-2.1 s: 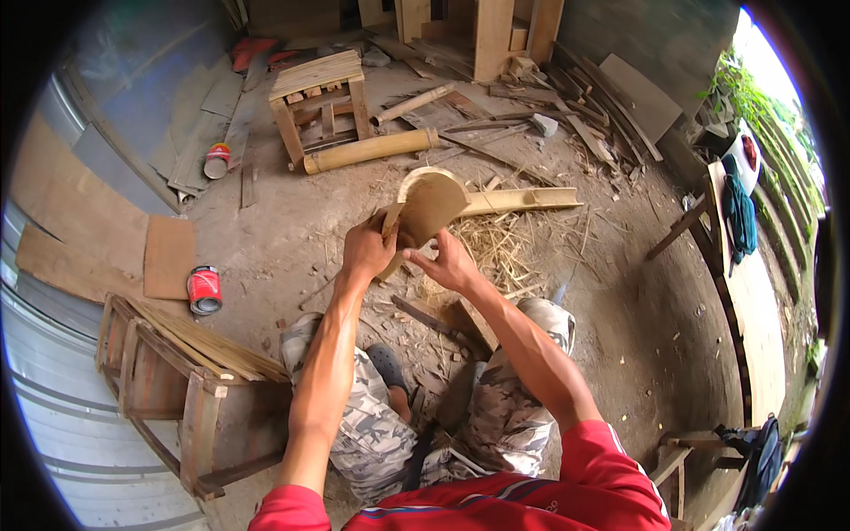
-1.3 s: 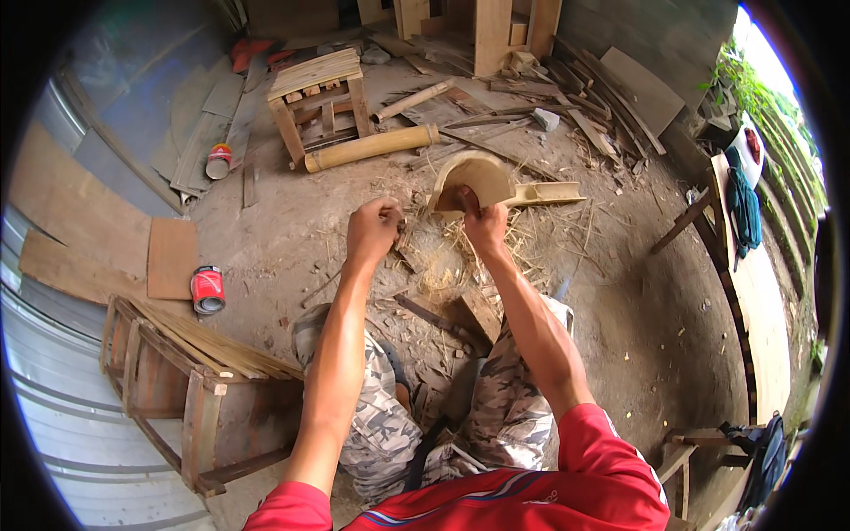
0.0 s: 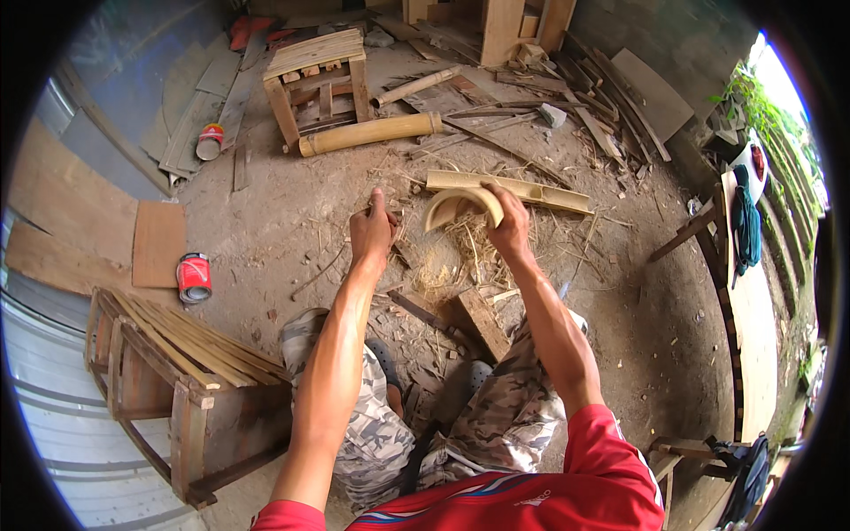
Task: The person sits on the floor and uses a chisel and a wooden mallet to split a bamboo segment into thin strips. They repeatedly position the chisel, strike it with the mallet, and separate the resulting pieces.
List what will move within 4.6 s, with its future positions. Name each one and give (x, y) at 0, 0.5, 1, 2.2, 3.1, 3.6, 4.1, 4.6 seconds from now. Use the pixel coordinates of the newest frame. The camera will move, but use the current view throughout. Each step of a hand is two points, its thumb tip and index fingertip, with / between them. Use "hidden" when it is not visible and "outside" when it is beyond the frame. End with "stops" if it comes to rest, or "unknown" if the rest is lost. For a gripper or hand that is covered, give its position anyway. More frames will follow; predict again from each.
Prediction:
half-split bamboo segment: (462, 208) (412, 220) (427, 221) (431, 214) (383, 200) (455, 218) (451, 217) (444, 213)
machete with wooden handle: (430, 317) (430, 317) (430, 317) (431, 326) (516, 293) (518, 147) (541, 148) (522, 144)
left hand: (385, 196)/(394, 217) (365, 204)/(363, 210) (424, 240)/(409, 197) (422, 217)/(418, 196) (384, 193)/(372, 182) (442, 217)/(436, 196) (487, 271)/(450, 210) (443, 188)/(447, 195)
right hand: (475, 206)/(484, 182) (429, 213)/(426, 197) (437, 222)/(438, 197) (446, 356)/(454, 334) (527, 332)/(534, 346) (491, 236)/(506, 221) (485, 217)/(493, 210) (461, 222)/(473, 215)

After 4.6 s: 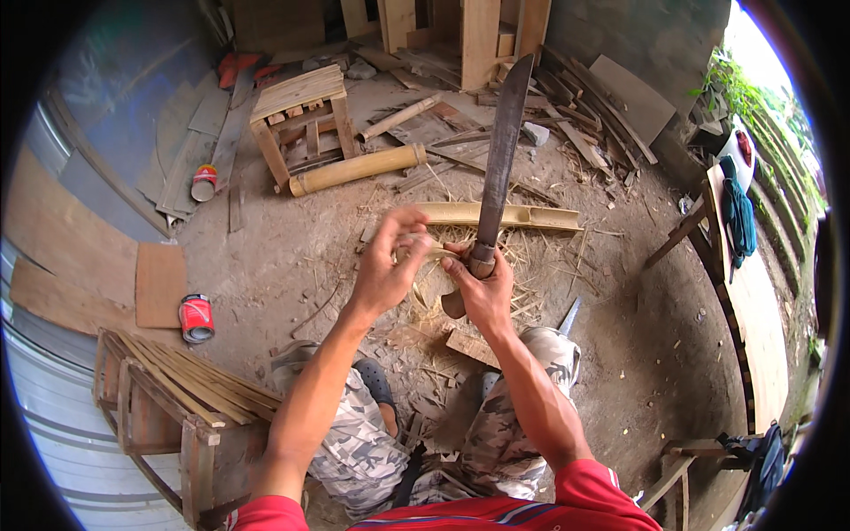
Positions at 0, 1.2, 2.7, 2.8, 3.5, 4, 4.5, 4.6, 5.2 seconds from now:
half-split bamboo segment: (428, 252) (429, 249) (406, 258) (406, 257) (406, 253) (419, 258) (423, 262) stops
machete with wooden handle: (497, 179) (549, 188) (402, 263) (402, 262) (419, 258) (417, 264) (404, 264) (404, 263) (426, 260)
left hand: (424, 230)/(430, 235) (428, 260)/(436, 243) (399, 280)/(409, 266) (400, 279)/(410, 264) (390, 266)/(412, 255) (403, 270)/(412, 264) (402, 277)/(410, 270) (402, 278)/(409, 270) (410, 274)/(415, 266)
right hand: (445, 260)/(458, 251) (489, 250)/(500, 251) (428, 349)/(435, 311) (428, 347)/(435, 309) (430, 339)/(440, 305) (425, 342)/(438, 306) (425, 347)/(436, 310) (424, 348)/(435, 310) (432, 342)/(448, 304)

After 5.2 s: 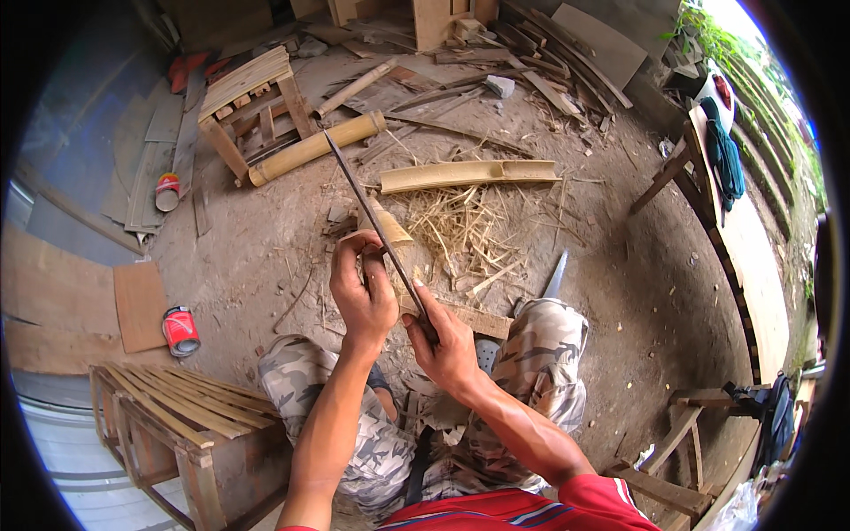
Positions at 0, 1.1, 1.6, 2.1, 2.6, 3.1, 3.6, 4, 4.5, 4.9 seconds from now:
half-split bamboo segment: (385, 235) (381, 230) (332, 245) stops
machete with wooden handle: (381, 236) (389, 232) (392, 262) (408, 264) (394, 242) (389, 216) (381, 205) (351, 208) (354, 218) (367, 214)
left hand: (369, 253)/(374, 244) (372, 248)/(377, 240) (421, 118)/(422, 88) (477, 207)/(529, 151) (467, 176)/(521, 103) (459, 151)/(516, 76) (441, 136)/(495, 69) (382, 124)/(420, 64) (390, 129)/(417, 66) (397, 138)/(428, 72)
right hand: (407, 323)/(417, 280) (412, 317)/(419, 286) (417, 324)/(417, 309) (419, 317)/(417, 301) (417, 307)/(415, 297) (414, 288)/(418, 279) (407, 280)/(410, 272) (398, 272)/(401, 262) (397, 283)/(401, 277) (401, 277)/(410, 272)

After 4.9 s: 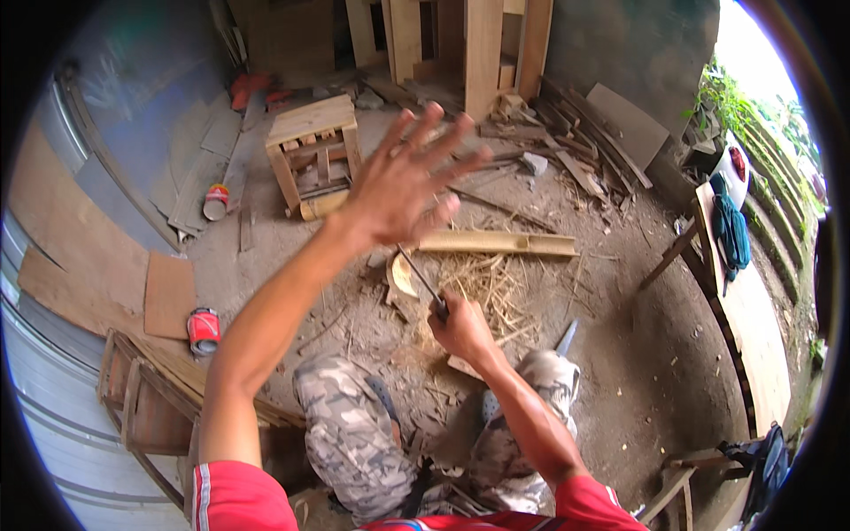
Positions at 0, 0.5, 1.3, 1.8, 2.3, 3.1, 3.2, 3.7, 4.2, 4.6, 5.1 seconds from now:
half-split bamboo segment: (401, 276) (401, 276) (401, 276) (401, 276) (401, 276) (401, 252) (407, 254) (404, 249) (405, 247) (398, 243) (384, 263)
machete with wooden handle: (409, 262) (393, 256) (401, 254) (397, 259) (401, 269) (417, 213) (421, 199) (420, 190) (427, 184) (427, 187) (381, 216)
left hand: (447, 205)/(476, 161) (439, 174)/(465, 133) (435, 162)/(457, 120) (400, 179)/(417, 147) (353, 249)/(361, 238) (363, 199)/(363, 184) (371, 192)/(370, 177) (376, 184)/(372, 170) (382, 180)/(374, 168) (375, 178)/(370, 162) (348, 131)/(350, 126)
right hand: (430, 316)/(437, 314) (422, 305)/(431, 301) (429, 299)/(434, 296) (428, 299)/(431, 295) (437, 296)/(445, 296) (458, 250)/(466, 251) (468, 242)/(479, 242) (469, 220)/(463, 203) (475, 205)/(473, 199) (463, 211)/(467, 207) (428, 261)/(430, 247)

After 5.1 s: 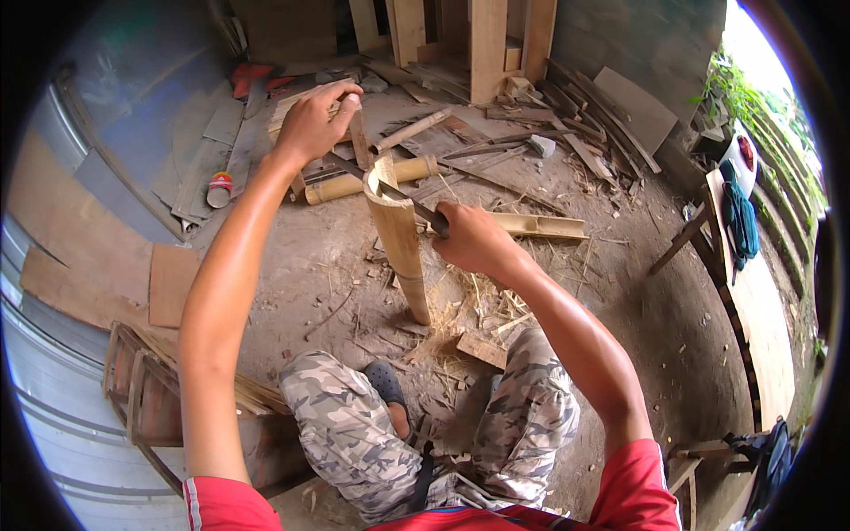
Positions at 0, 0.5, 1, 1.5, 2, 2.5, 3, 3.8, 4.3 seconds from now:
half-split bamboo segment: (398, 239) (406, 215) (431, 237) (461, 226) (465, 137) (486, 215) (479, 227) (482, 235) (485, 225)
machete with wooden handle: (394, 192) (444, 167) (460, 200) (480, 214) (514, 137) (510, 210) (499, 230) (486, 221) (502, 215)
left hand: (360, 107)/(361, 102) (363, 69)/(352, 108) (401, 108)/(392, 134) (421, 131)/(415, 151) (429, 21)/(410, 56) (457, 116)/(443, 141) (461, 147)/(450, 165) (445, 204)/(436, 188) (448, 186)/(439, 180)
right hand: (443, 240)/(445, 226) (478, 204)/(477, 186) (494, 223)/(490, 212) (502, 229)/(500, 218) (524, 174)/(521, 167) (527, 238)/(523, 229) (508, 253)/(506, 241) (513, 251)/(522, 252) (510, 236)/(518, 240)

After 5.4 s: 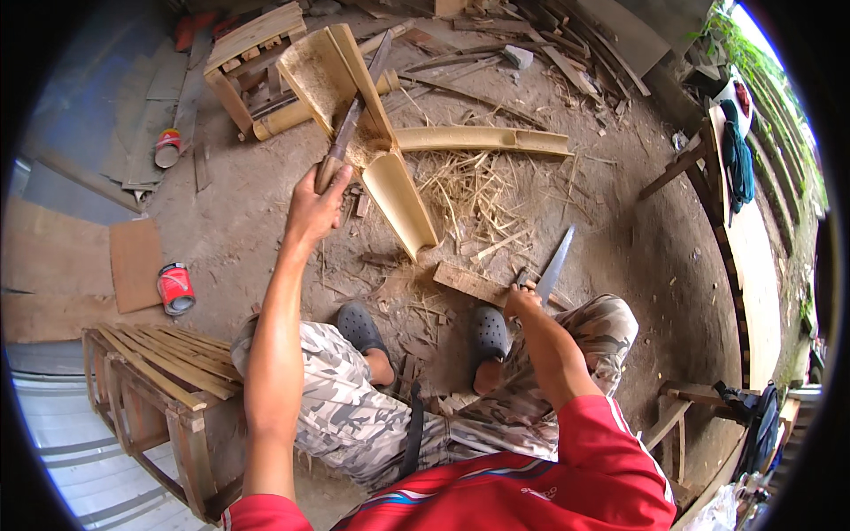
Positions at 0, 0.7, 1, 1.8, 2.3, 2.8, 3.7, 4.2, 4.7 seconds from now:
half-split bamboo segment: (365, 143) (381, 135) (368, 139) (394, 141) (396, 146) (389, 153) (385, 160) (387, 154) (392, 152)
machete with wooden handle: (352, 117) (385, 118) (364, 121) (385, 136) (382, 144) (382, 152) (378, 158) (374, 166) (381, 163)
rectangular wooden block mallet: (475, 285) (464, 279) (497, 257) (503, 91) (505, 109) (499, 42) (492, 64) (492, 139) (497, 88)
left hand: (351, 167)/(347, 176) (349, 177)/(341, 180) (348, 181)/(329, 186) (354, 184)/(349, 185) (350, 189)/(336, 194) (339, 203)/(321, 206) (329, 206)/(319, 206) (325, 208)/(320, 208) (335, 216)/(323, 213)
right hand: (507, 317)/(516, 290) (491, 310)/(505, 295) (516, 292)/(527, 284) (550, 160)/(581, 160) (539, 179)/(564, 167) (529, 144)/(550, 115) (546, 157)/(567, 144) (520, 202)/(544, 185) (530, 185)/(549, 169)

